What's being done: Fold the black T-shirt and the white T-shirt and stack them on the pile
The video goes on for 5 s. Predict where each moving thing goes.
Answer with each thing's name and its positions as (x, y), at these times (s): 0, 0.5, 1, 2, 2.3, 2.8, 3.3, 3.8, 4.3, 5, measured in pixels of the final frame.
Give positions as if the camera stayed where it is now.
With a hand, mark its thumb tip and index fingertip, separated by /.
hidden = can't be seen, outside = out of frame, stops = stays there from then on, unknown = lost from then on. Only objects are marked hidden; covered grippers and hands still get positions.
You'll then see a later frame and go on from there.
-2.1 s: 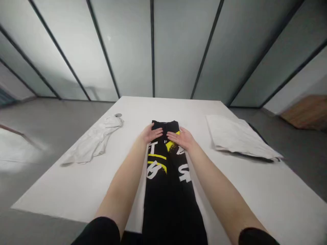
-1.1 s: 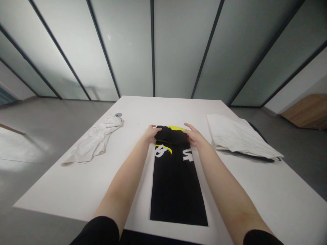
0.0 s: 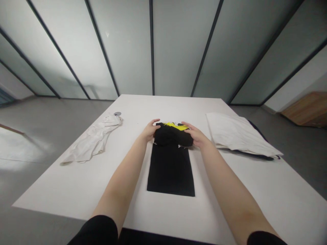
black T-shirt with yellow and white print: (172, 153) (172, 154) (172, 156) (171, 146) (171, 148) stops
left hand: (161, 127)/(159, 119) (165, 132)/(155, 124) (164, 151)/(159, 137) (163, 150)/(162, 141) (162, 158)/(165, 149) (160, 169)/(163, 153) (159, 169)/(163, 157) (161, 145)/(160, 145) (170, 155)/(167, 143) (163, 146)/(162, 140)
right hand: (183, 131)/(181, 122) (182, 138)/(180, 130) (185, 157)/(183, 148) (186, 153)/(182, 146) (187, 157)/(182, 151) (187, 159)/(188, 153) (188, 161)/(195, 155) (185, 146)/(185, 143) (173, 155)/(173, 145) (182, 148)/(183, 141)

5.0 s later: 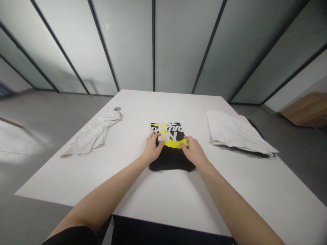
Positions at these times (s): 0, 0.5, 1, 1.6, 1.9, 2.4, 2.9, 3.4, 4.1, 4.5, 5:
black T-shirt with yellow and white print: (170, 145) (170, 145) (172, 168) (173, 171) (173, 171) (173, 171) (173, 170) (175, 167) (174, 168) (171, 160) (169, 160)
left hand: (162, 142)/(161, 136) (156, 136)/(152, 132) (157, 163)/(161, 159) (167, 155)/(169, 144) (167, 153)/(166, 140) (154, 141)/(150, 134) (154, 140)/(152, 140) (156, 133)/(148, 137) (157, 136)/(153, 141) (156, 134)/(153, 132) (153, 132)/(149, 132)
right hand: (181, 143)/(182, 137) (181, 151)/(178, 146) (191, 164)/(182, 169) (167, 152)/(164, 143) (166, 147)/(165, 138) (176, 139)/(177, 134) (177, 139)/(179, 137) (180, 138)/(184, 137) (181, 139)/(179, 139) (181, 139)/(181, 130) (180, 141)/(176, 135)

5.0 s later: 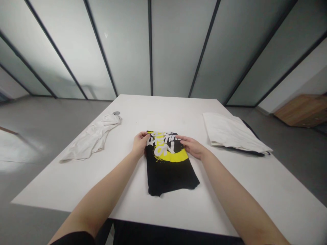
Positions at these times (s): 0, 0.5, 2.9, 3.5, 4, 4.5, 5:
black T-shirt with yellow and white print: (169, 161) (167, 161) (166, 146) (164, 152) (169, 140) (225, 132) (231, 134)
left hand: (152, 134)/(148, 135) (150, 135)/(146, 135) (146, 130)/(146, 130) (167, 151)/(162, 152) (153, 138)/(157, 135) (148, 135)/(151, 136) (149, 136)/(152, 138)
right hand: (178, 143)/(175, 137) (178, 143)/(175, 138) (186, 139)/(183, 139) (177, 141)/(173, 143) (181, 127)/(175, 126) (250, 132)/(238, 122) (244, 140)/(237, 134)

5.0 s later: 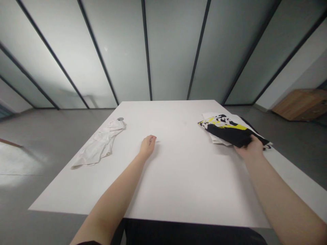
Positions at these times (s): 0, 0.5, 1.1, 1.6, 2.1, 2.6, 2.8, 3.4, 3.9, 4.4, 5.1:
white T-shirt: (100, 144) (100, 144) (100, 143) (158, 159) (170, 164) (167, 157) (167, 157) (169, 165) (165, 161) (176, 169) (169, 170)
left hand: (154, 138)/(156, 139) (155, 140)/(157, 140) (117, 139)/(111, 138) (167, 154)/(166, 153) (172, 151)/(171, 153) (160, 139)/(160, 143) (161, 141)/(162, 139) (179, 162)/(177, 151) (164, 138)/(161, 142) (183, 157)/(186, 159) (163, 150)/(165, 147)

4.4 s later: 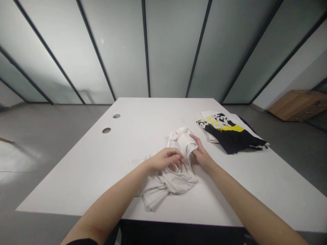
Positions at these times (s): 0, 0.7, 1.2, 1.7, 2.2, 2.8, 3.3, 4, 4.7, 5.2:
white T-shirt: (173, 170) (165, 171) (166, 164) (169, 168) (170, 160) (173, 158) (174, 163) (177, 150) (178, 143) (173, 153)
left hand: (180, 157)/(183, 159) (160, 150)/(162, 146) (153, 133)/(154, 137) (151, 148)/(152, 148) unknown
right hand: (189, 147)/(188, 137) (178, 158)/(177, 152) (195, 145)/(195, 142) (194, 149)/(191, 147) (198, 138)/(189, 138) (195, 142)/(197, 135) (179, 160)/(183, 143) (195, 142)/(197, 134) (191, 143)/(192, 135) (203, 139)/(201, 137)

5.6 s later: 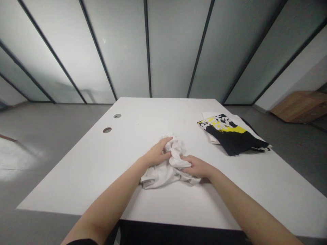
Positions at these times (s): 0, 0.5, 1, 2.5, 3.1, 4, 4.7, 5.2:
white T-shirt: (171, 167) (170, 160) (166, 170) (164, 136) (164, 129) (167, 150) (168, 164) (167, 162)
left hand: (173, 154)/(174, 140) (146, 139)/(143, 139) (161, 144)/(156, 134) (145, 148)/(138, 149) (149, 136)/(145, 126) (153, 133)/(152, 130) (162, 137)/(154, 133) (134, 125)/(131, 125)
right hand: (182, 172)/(180, 171) (211, 138)/(211, 136) (190, 172)/(185, 171) (188, 133)/(187, 132) (184, 142)/(183, 133) (179, 146)/(177, 140) (173, 138)/(176, 133) (195, 127)/(196, 125)

